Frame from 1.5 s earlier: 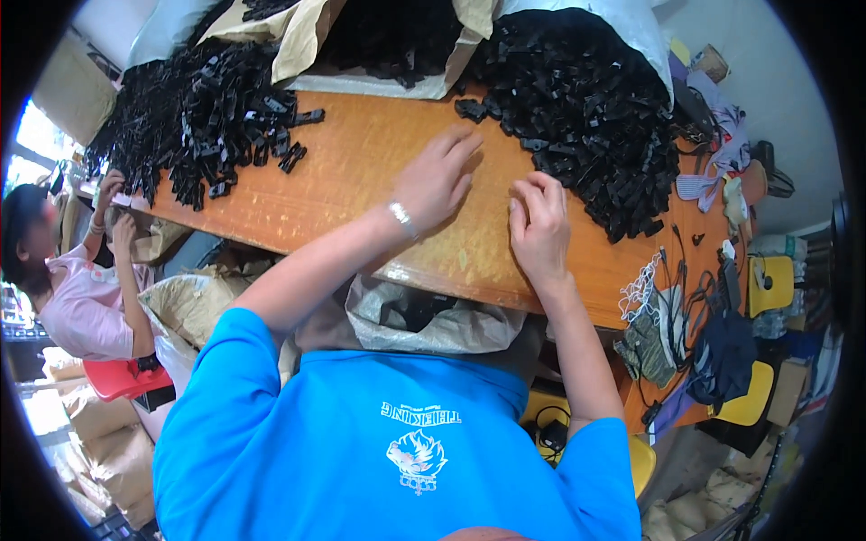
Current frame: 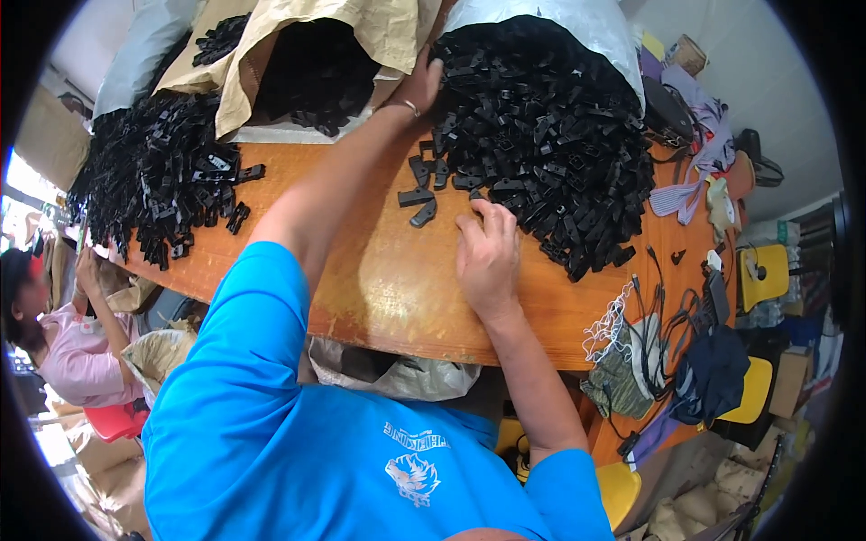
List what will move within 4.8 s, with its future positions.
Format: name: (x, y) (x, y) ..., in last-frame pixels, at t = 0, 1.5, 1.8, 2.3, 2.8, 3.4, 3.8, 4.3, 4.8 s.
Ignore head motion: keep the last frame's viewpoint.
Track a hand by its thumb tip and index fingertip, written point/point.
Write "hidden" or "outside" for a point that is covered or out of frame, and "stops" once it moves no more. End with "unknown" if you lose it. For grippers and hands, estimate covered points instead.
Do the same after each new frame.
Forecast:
black plastic clip frame: hidden hidden (416, 198) (398, 229) (370, 223) (390, 292) (392, 293) (390, 293) (388, 306)
black plastic clip lever: hidden hidden hidden (464, 202) (439, 262) (410, 288) (400, 295) (396, 293) (392, 308)
black plastic clip lever: hidden hidden hidden (405, 247) (389, 261) stops
left hand: (438, 58)/(423, 37) (491, 128)/(487, 101) (418, 209)/(422, 179) (408, 242)/(406, 215) (371, 230)/(371, 214) (381, 300)/(376, 277) (381, 299)/(377, 281) (382, 300)/(376, 284) (374, 290)/(374, 280)
right hand: (464, 233)/(461, 218) (460, 224)/(457, 217) (468, 220)/(465, 201) (461, 210)/(474, 199) (436, 275)/(455, 265) (412, 301)/(412, 281) (397, 306)/(393, 289) (401, 305)/(396, 289) (408, 320)/(398, 294)

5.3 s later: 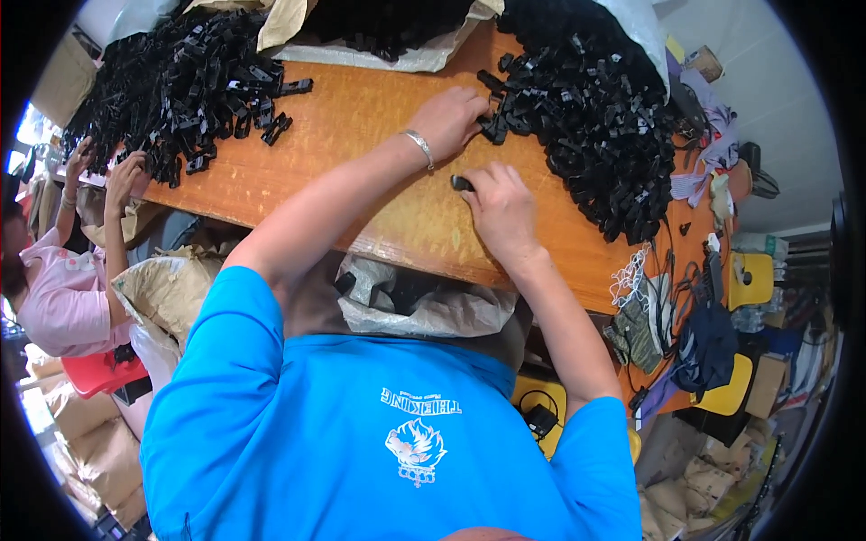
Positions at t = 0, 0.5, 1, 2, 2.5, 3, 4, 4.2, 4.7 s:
black plastic clip lever: (463, 184) (488, 206) (480, 165) (460, 174) (407, 287) hidden hidden hidden hidden
black plastic clip frame: (487, 124) (476, 166) (466, 165) (456, 172) (403, 286) hidden hidden hidden hidden
black plastic clip frame: hidden (486, 108) (486, 108) (486, 108) (486, 108) (486, 108) (474, 155) (471, 167) (451, 155)
black plastic clip lever: hidden (502, 133) (502, 133) (502, 133) (502, 133) (502, 133) (498, 177) (500, 179) (466, 159)
left hand: (479, 129)/(486, 114) (466, 167)/(465, 152) (457, 174)/(455, 156) (454, 177)/(455, 158) (355, 286)/(353, 267) (422, 302)/(436, 279) (462, 159)/(463, 150) (457, 168)/(469, 155) (444, 167)/(446, 148)
right hand: (469, 194)/(469, 178) (479, 223)/(500, 206) (475, 173)/(482, 157) (471, 194)/(469, 169) (423, 296)/(417, 278) (503, 163)/(506, 149) (513, 182)/(513, 164) (503, 189)/(508, 173) (462, 168)/(468, 151)

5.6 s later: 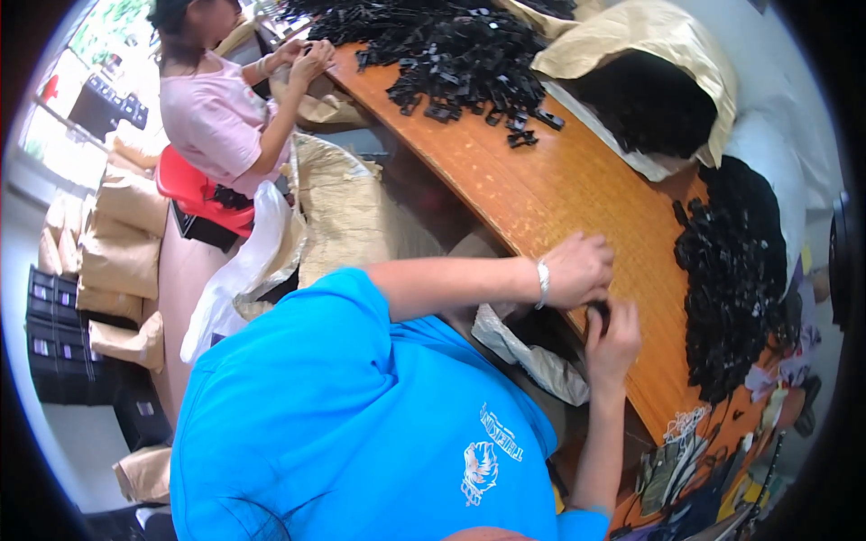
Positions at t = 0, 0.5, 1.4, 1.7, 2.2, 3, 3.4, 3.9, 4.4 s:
bunch of black plastic clip frames: hidden hidden (639, 124) (630, 121) (638, 137) (620, 164) (625, 198) (614, 211) (614, 211)
bunch of black plastic clip frames: hidden hidden hidden hidden hidden hidden hidden (641, 117) (623, 119)
left hand: (600, 296)/(593, 287) (567, 277)/(563, 272) (613, 100)/(603, 79) (622, 77)/(606, 64) (638, 106)/(616, 79) (617, 135)/(603, 110) (625, 172)/(613, 140) (634, 127)/(627, 101) (633, 89)/(624, 70)
right hand: (598, 313)/(608, 298) (545, 344)/(550, 326) (677, 117)/(694, 109) (667, 102)/(689, 105) (657, 107)/(674, 109) (630, 131)/(635, 123) (635, 171)/(639, 151) (650, 118)/(658, 108) (642, 81)/(657, 74)

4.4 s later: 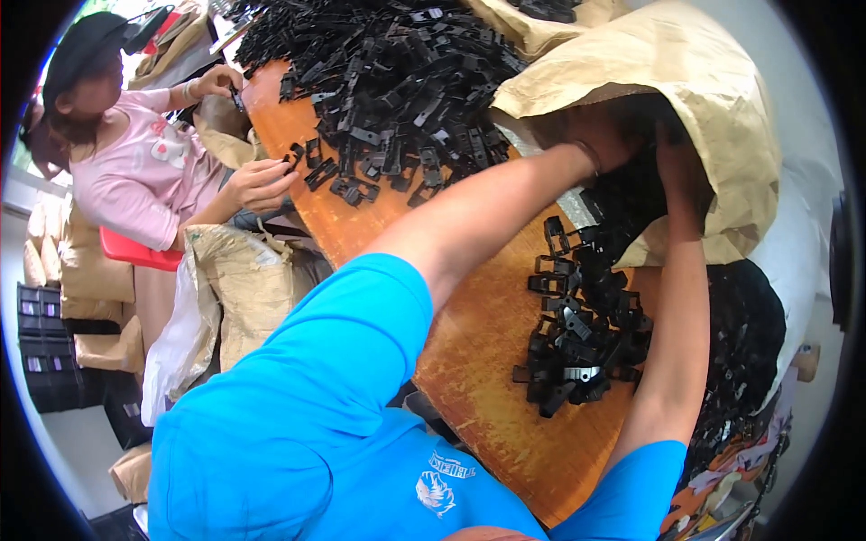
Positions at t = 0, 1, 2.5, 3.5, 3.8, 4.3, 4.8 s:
bunch of black plastic clip frames: (633, 183) (623, 286) (615, 340) stops
black plastic clip lever: hidden hidden hidden hidden (620, 490) (580, 484) (545, 480)
left hand: (658, 152)/(651, 118) (627, 289)/(634, 254) (530, 465)/(553, 458) (527, 463)/(548, 459) stops
right hand: (671, 135)/(693, 127) (645, 260)/(656, 238) (551, 461)/(545, 444) (533, 480)/(552, 468) (605, 489)/(621, 485) (571, 488)/(587, 488) (538, 481)/(550, 479)

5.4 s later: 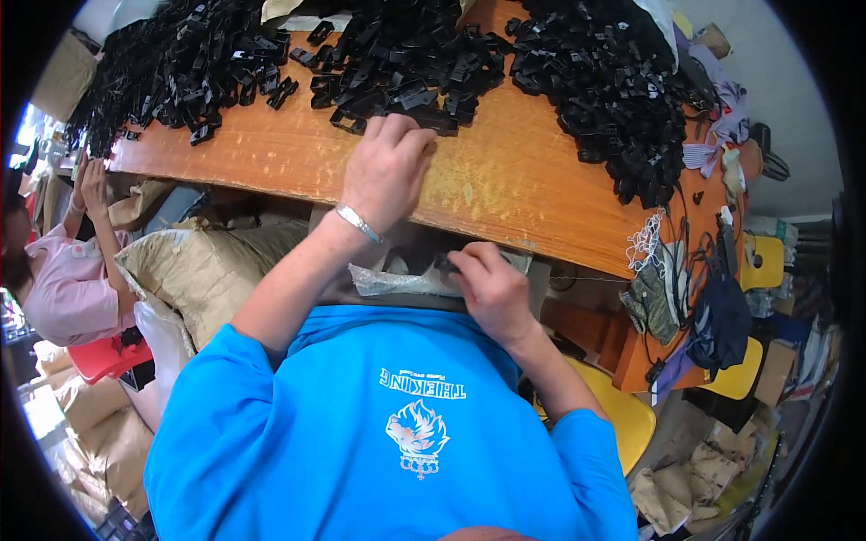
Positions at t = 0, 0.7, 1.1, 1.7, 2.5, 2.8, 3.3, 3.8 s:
white woven sack: (413, 270) (413, 270) (413, 270) (413, 270) (413, 270) (413, 270) (413, 270) (438, 280)
black plastic clip frame: hidden (441, 147) (453, 165) (473, 193) (461, 167) (466, 172) (437, 253) hidden
black plastic clip lever: hidden (586, 155) (584, 165) (487, 212) (473, 171) (473, 174) (441, 255) hidden
left hand: (428, 162)/(433, 143) (431, 159)/(443, 136) (476, 191)/(480, 187) (468, 207)/(478, 187) (451, 175)/(460, 149) (462, 159)/(451, 156) (408, 247)/(407, 245) (369, 243)/(355, 206)
right hand: (458, 274)/(459, 255) (591, 161)/(589, 146) (578, 172)/(585, 159) (484, 188)/(480, 195) (472, 182)/(476, 162) (470, 185)/(472, 161) (448, 267)/(449, 243) (426, 306)/(434, 280)

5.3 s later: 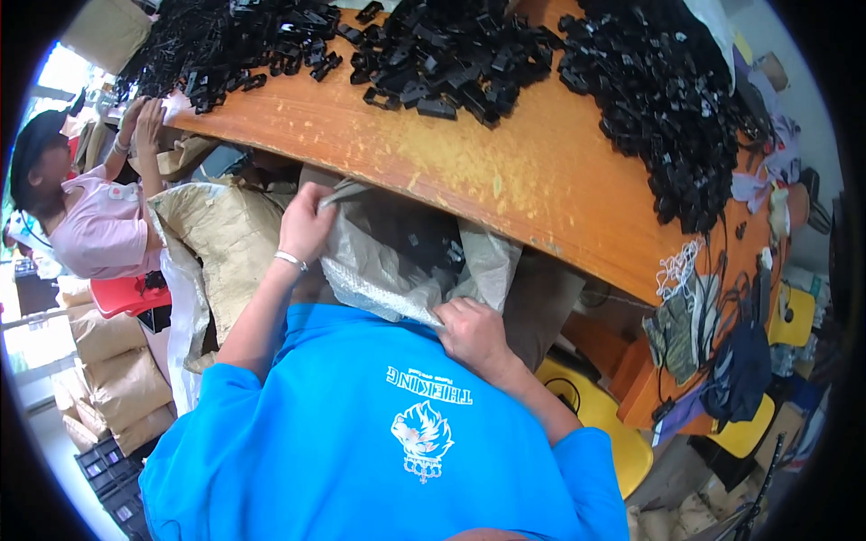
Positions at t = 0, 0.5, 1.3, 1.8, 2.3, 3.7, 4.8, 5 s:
black plastic clip frame: hidden (441, 113) (530, 174) (525, 172) (521, 185) (514, 187) (505, 181) (503, 174)
black plastic clip lever: hidden hidden hidden (626, 166) (590, 178) (543, 196) (512, 183) (507, 176)
left hand: (331, 207)/(328, 196) (424, 132)/(433, 102) (521, 171)/(523, 157) (508, 180)/(516, 155) (499, 190)/(512, 169) (495, 188)/(505, 170) stops
right hand: (440, 325)/(438, 314) (546, 232)/(555, 216) (623, 138)/(643, 130) (614, 161)/(626, 149) (591, 190)/(603, 176) (535, 211)/(552, 192) (513, 201)/(515, 172) (519, 211)/(520, 168)

